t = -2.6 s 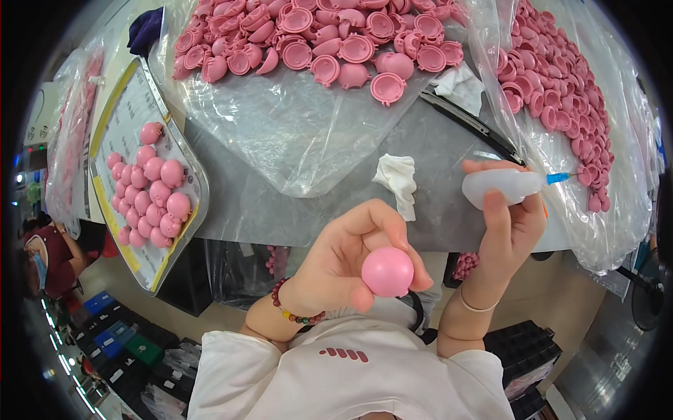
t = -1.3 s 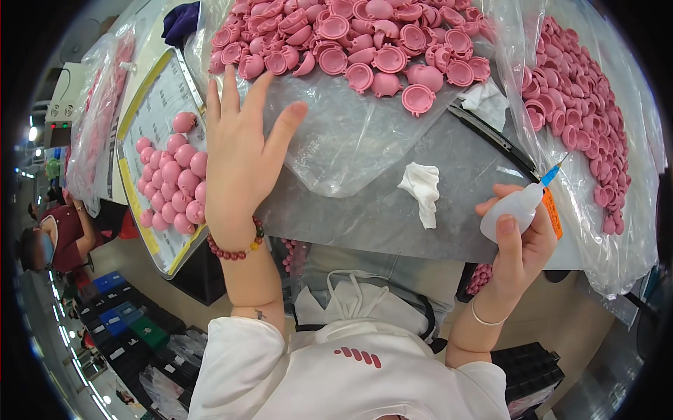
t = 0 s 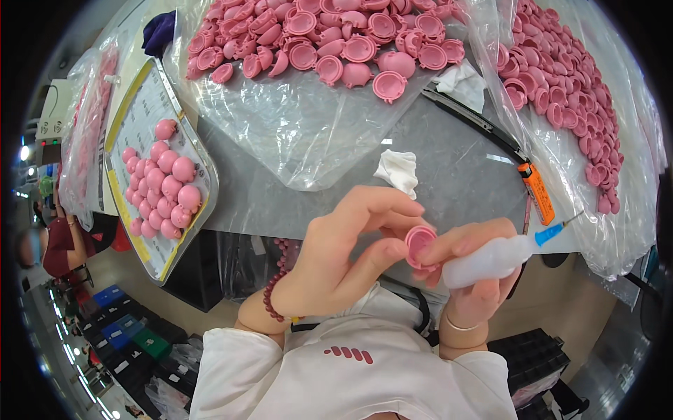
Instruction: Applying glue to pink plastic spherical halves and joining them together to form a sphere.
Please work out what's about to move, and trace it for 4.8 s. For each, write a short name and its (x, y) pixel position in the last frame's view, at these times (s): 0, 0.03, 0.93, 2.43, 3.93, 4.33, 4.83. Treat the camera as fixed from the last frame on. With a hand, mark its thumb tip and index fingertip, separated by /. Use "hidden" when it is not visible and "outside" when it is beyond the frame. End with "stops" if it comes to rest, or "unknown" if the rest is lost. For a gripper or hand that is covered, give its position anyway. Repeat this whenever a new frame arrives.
glue bottle with blue nozzle: (489, 260) (489, 259) (496, 325) (528, 198) (473, 162) stops
pink plastic half shell: (422, 247) (422, 244) (420, 257) (405, 258) (427, 262) (430, 260) (406, 258)
pink plastic half shell: hidden hidden hidden hidden (460, 273) (442, 265) (418, 264)
left hand: (413, 267)/(411, 208) (411, 264)/(409, 206) (411, 291)/(420, 235) (384, 274)/(398, 219) (415, 286)/(426, 241) (423, 295)/(433, 239) (411, 313)/(414, 245)
right hand: (492, 290)/(454, 248) (487, 288)/(451, 251) (496, 403)/(495, 293) (522, 210)/(543, 178) (455, 269)/(475, 238) (430, 277)/(448, 253) (478, 215)/(515, 179)

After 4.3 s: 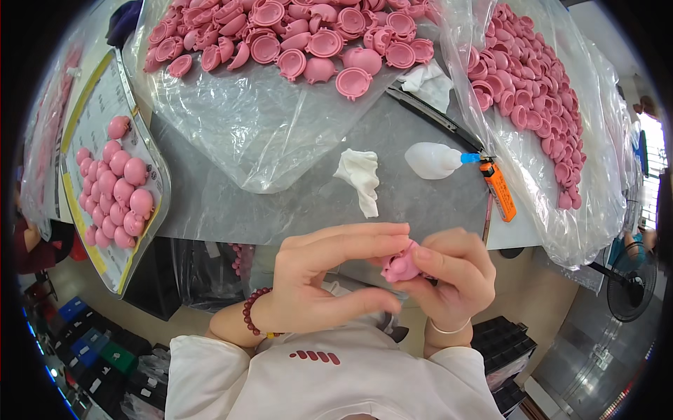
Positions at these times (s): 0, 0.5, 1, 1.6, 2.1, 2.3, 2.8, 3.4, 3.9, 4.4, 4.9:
glue bottle with blue nozzle: (436, 161) (436, 161) (475, 188) (469, 157) (469, 157) (469, 157) (469, 157) (500, 214) (457, 255) (500, 316) (490, 322)
crumpled white tissue: (359, 176) (359, 176) (359, 176) (359, 176) (390, 227) (364, 260) (390, 162) stops
pink plastic half shell: (395, 264) (373, 264) (357, 268) (342, 273) (331, 283) (326, 274) (98, 173) (129, 136) stops
pink plastic half shell: (406, 266) (382, 267) hidden hidden hidden hidden hidden hidden hidden hidden hidden
pink plastic half shell: (352, 82) (352, 82) (352, 82) (352, 82) (352, 82) (352, 82) (352, 82) (406, 179) (385, 247) (396, 261) (395, 265)
left hand: (388, 297)/(396, 240) (378, 317)/(377, 247) (324, 278)/(388, 243) (316, 299)/(364, 254) (311, 339)/(341, 261) (324, 334)/(341, 249) (104, 174)/(90, 157) (374, 198)/(389, 159) (386, 270)/(394, 242) (374, 291)/(392, 233) (376, 295)/(390, 235)
right hand: (393, 277)/(412, 254) (442, 214)/(479, 177) (461, 185)/(464, 169) (451, 173)/(493, 167) (376, 253)/(375, 230) (374, 289)/(363, 275) (465, 182)/(500, 163) (498, 224)/(476, 186) (470, 280)/(440, 225) (496, 380)/(486, 281) (483, 387)/(472, 284)

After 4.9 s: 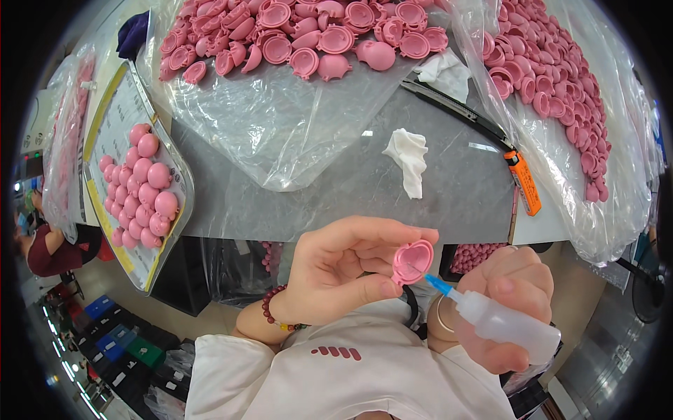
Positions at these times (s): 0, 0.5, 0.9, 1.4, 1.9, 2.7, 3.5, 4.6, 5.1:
glue bottle with blue nozzle: (507, 324) (510, 313) (518, 330) (475, 153) (475, 153) (475, 153) (475, 153) (501, 178) (498, 175)
pink plastic half shell: (412, 261) (406, 266) (398, 253) (388, 261) (404, 264) (418, 269) (421, 272) (379, 281) (110, 197)
pink plastic half shell: hidden hidden hidden hidden (553, 166) (431, 269) (431, 273) hidden hidden
left hand: (395, 292)/(409, 231) (395, 301)/(395, 241) (384, 285)/(377, 227) (368, 285)/(381, 225) (392, 292)/(398, 243) (407, 287)/(420, 244) (419, 305)/(431, 244) (360, 319)/(401, 255) (127, 188)/(111, 177)
right hand: (497, 392)/(491, 283) (506, 378)/(500, 268) (518, 380)/(520, 284) (509, 174)/(548, 146) (546, 177)/(555, 154) (430, 272)/(442, 256) (419, 279)/(432, 280) (486, 175)/(490, 160) (482, 172)/(491, 156)

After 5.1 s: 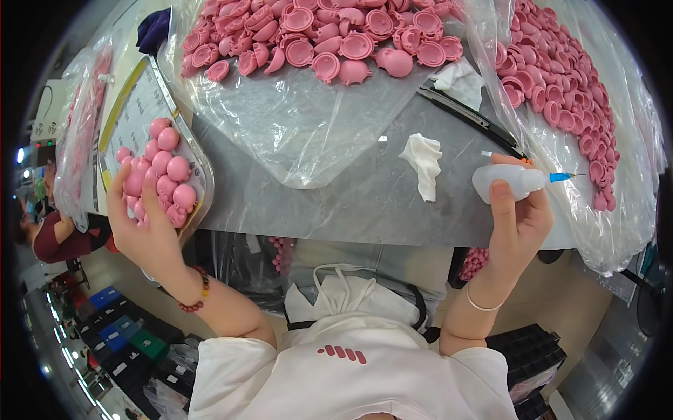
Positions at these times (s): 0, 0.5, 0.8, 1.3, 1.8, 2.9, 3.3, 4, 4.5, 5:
glue bottle with blue nozzle: (510, 182) (505, 188) (471, 268) (513, 256) (504, 328) (515, 304) (493, 319) (474, 147) stops
pink plastic half shell: (276, 61) (280, 68) (417, 247) (411, 250) (420, 249) (417, 258) (402, 247) (406, 247) (424, 255) (417, 244)
pink plastic half shell: hidden hidden hidden hidden hidden hidden hidden hidden (556, 149) (497, 201)
left hand: (153, 173)/(136, 161) (299, 108)/(293, 79) (414, 261)/(413, 235) (407, 292)/(408, 223) (409, 282)/(412, 220) (409, 298)/(410, 237) (401, 283)/(388, 238) (378, 256)/(407, 212) (399, 285)/(419, 227) (407, 267)/(403, 208)
right hand: (496, 178)/(504, 164) (490, 187)/(497, 173) (457, 289)/(445, 248) (511, 288)/(494, 230) (489, 397)/(485, 293) (518, 365)/(504, 261) (498, 379)/(481, 285) (524, 163)/(555, 142) (560, 164)/(563, 151) (499, 216)/(507, 190)

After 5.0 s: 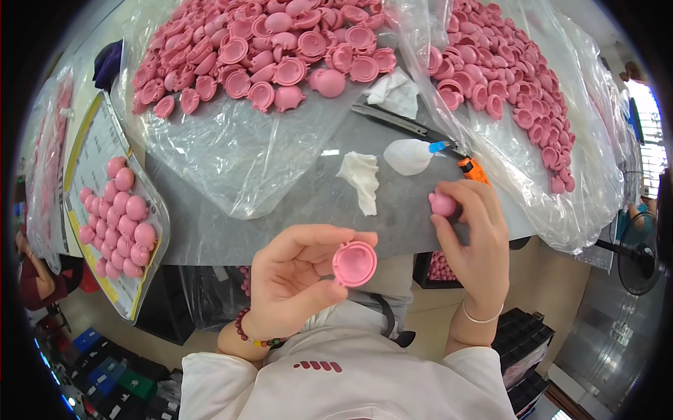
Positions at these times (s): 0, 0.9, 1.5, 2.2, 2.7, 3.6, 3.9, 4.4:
glue bottle with blue nozzle: (409, 156) (409, 156) (456, 180) (435, 157) stops
crumpled white tissue: (360, 176) (360, 176) (360, 176) (360, 176) (348, 197) (356, 248) (363, 199) (354, 176)
pink plastic half shell: (354, 264) (374, 276) (326, 275) (344, 296) (324, 284) (344, 270) (331, 290) hidden
pink plastic half shell: (443, 204) (386, 278) hidden hidden hidden hidden hidden hidden
left hand: (350, 287)/(341, 228) (385, 312)/(379, 246) (281, 294)/(342, 255) (358, 342)/(348, 279) (349, 324)/(316, 267) (346, 276)/(339, 246) (354, 325)/(315, 269) (123, 198)/(121, 176)
right hand: (447, 218)/(450, 191) (389, 293)/(402, 297) (437, 182)/(447, 152) (420, 164)/(446, 151) (366, 222)/(366, 208) (362, 279)/(371, 278) (370, 234)/(370, 225) (433, 172)/(469, 141)

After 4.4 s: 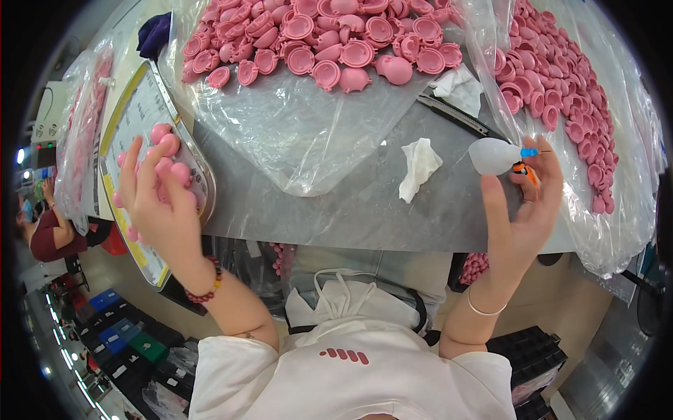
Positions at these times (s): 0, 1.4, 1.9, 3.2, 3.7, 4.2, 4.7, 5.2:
glue bottle with blue nozzle: (495, 156) (535, 292) (500, 329) (522, 333) (485, 154) stops
pink plastic half shell: (326, 75) (424, 254) (427, 259) (415, 258) (406, 256) (393, 265) (401, 253) (430, 263)
pink plastic half shell: hidden hidden hidden hidden hidden hidden (480, 210) (449, 265)
left hand: (172, 160)/(172, 137) (407, 287)/(423, 217) (413, 287)/(419, 227) (404, 285)/(400, 233) (373, 265)/(414, 216) (356, 275)/(401, 220) (381, 281)/(392, 214) (422, 285)/(434, 245)
right hand: (495, 174)/(530, 149) (515, 346)/(538, 262) (477, 401)/(484, 289) (516, 375)/(516, 279) (515, 172)/(549, 145) (580, 162)/(592, 143) (487, 232)/(495, 197) (441, 274)/(457, 244)

